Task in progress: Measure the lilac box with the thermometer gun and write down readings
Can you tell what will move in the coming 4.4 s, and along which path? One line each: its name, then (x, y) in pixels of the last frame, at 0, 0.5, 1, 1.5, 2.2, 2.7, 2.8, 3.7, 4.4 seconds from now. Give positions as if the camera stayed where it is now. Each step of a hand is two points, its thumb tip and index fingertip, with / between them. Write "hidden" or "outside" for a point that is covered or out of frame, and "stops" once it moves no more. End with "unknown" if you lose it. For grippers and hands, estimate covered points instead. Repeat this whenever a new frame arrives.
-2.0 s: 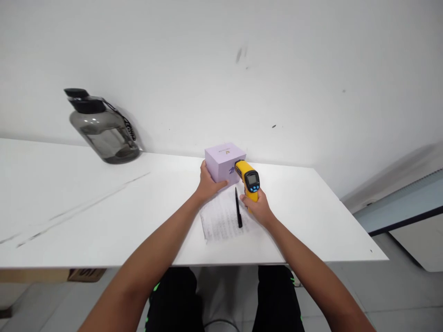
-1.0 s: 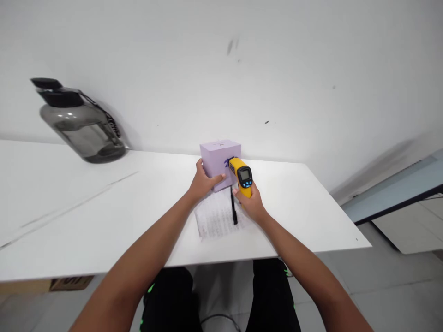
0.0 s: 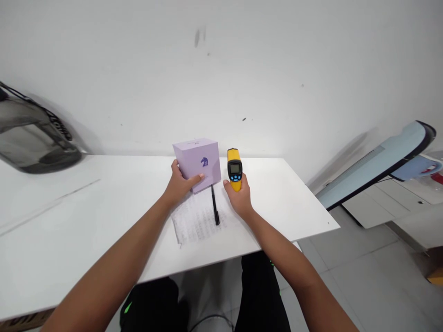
lilac box: (198, 164) (199, 165) (199, 165) (200, 165) (202, 166) (203, 166) (204, 167) (208, 166) hidden
yellow thermometer gun: (235, 169) (234, 166) (234, 173) (239, 179) stops
black pen: (215, 206) (215, 206) (215, 206) (210, 222) (245, 208) stops
left hand: (204, 175)/(182, 158) (206, 175)/(183, 158) (206, 175)/(184, 157) (207, 176)/(185, 158) (207, 180)/(186, 159) (208, 183)/(186, 160) stops
right hand: (224, 180)/(231, 176) (233, 172)/(240, 165) (235, 180)/(237, 175) (221, 209)/(213, 211) (221, 205)/(233, 219) (223, 208)/(235, 217) (223, 208)/(235, 217) (222, 206)/(232, 218) (225, 197)/(227, 204)

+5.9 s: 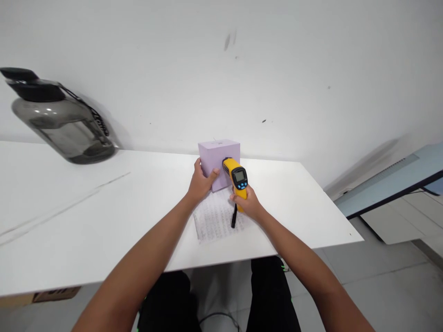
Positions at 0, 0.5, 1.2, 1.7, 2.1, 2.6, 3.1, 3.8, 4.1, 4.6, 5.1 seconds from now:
yellow thermometer gun: (237, 178) (239, 177) (243, 174) (242, 175) (240, 175) (253, 172) (254, 181) stops
black pen: (235, 211) (235, 211) (235, 211) (235, 211) (235, 211) (235, 211) (235, 211) (268, 213) stops
right hand: (228, 196)/(234, 189) (230, 195)/(233, 187) (234, 189)/(241, 179) (233, 190)/(240, 179) (232, 191)/(239, 180) (247, 179)/(255, 170) (245, 190)/(236, 187) (243, 205)/(249, 221) (241, 208)/(257, 222) stops

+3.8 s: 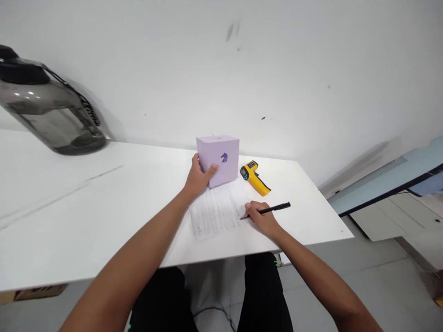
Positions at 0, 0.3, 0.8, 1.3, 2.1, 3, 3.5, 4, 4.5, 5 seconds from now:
black pen: (266, 210) (263, 208) (264, 208) (264, 207) (264, 208) (265, 207) (266, 207) (267, 209) (266, 211) (238, 215)
right hand: (240, 202)/(246, 218) (238, 205)/(254, 218) (240, 206)/(253, 218) (240, 206)/(252, 218) (241, 205)/(256, 216) (241, 204)/(251, 218) (241, 203)/(250, 218) (244, 197)/(246, 213) (241, 200)/(245, 211) (239, 207)/(235, 196)

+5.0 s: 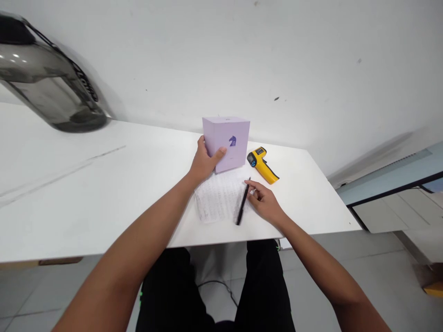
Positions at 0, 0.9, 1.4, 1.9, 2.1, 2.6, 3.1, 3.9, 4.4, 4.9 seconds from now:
yellow thermometer gun: (262, 165) (262, 165) (259, 160) (265, 148) (253, 156) (244, 160) (245, 160) (258, 154) stops
black pen: (244, 202) (226, 186) (227, 177) stops
right hand: (244, 194)/(241, 183) (243, 193)/(238, 179) (254, 170)/(261, 159) (257, 152)/(256, 152) (236, 165)/(240, 159) (228, 173)/(237, 169) (228, 172)/(235, 168) (243, 166)/(250, 163) stops

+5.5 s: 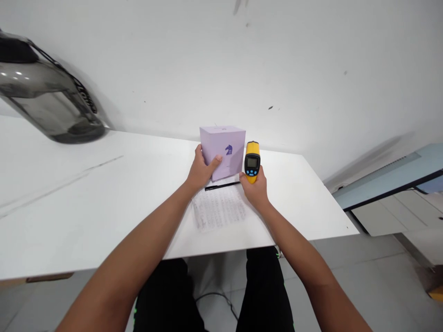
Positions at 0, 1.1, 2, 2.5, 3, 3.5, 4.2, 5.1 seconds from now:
yellow thermometer gun: (253, 161) (256, 166) (261, 172) stops
black pen: (224, 185) (224, 185) (228, 197) (272, 216) (272, 211) stops
right hand: (240, 174)/(248, 171) (250, 174)/(256, 170) (252, 196)/(244, 193) (250, 203)/(244, 213) (244, 207)/(258, 220) stops

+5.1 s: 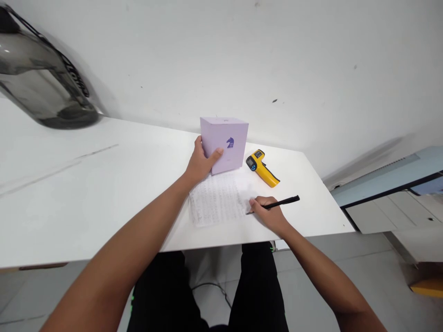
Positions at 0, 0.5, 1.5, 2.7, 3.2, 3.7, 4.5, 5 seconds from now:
black pen: (273, 205) (276, 203) (276, 205) (238, 209) (230, 196) (226, 193) (215, 203) (213, 202)
right hand: (245, 201)/(260, 214) (247, 197)/(253, 214) (254, 190)/(252, 203) (243, 201)/(243, 191) (241, 199)/(241, 186) (245, 197)/(242, 185) (230, 188)/(217, 189) (255, 171)/(261, 163)

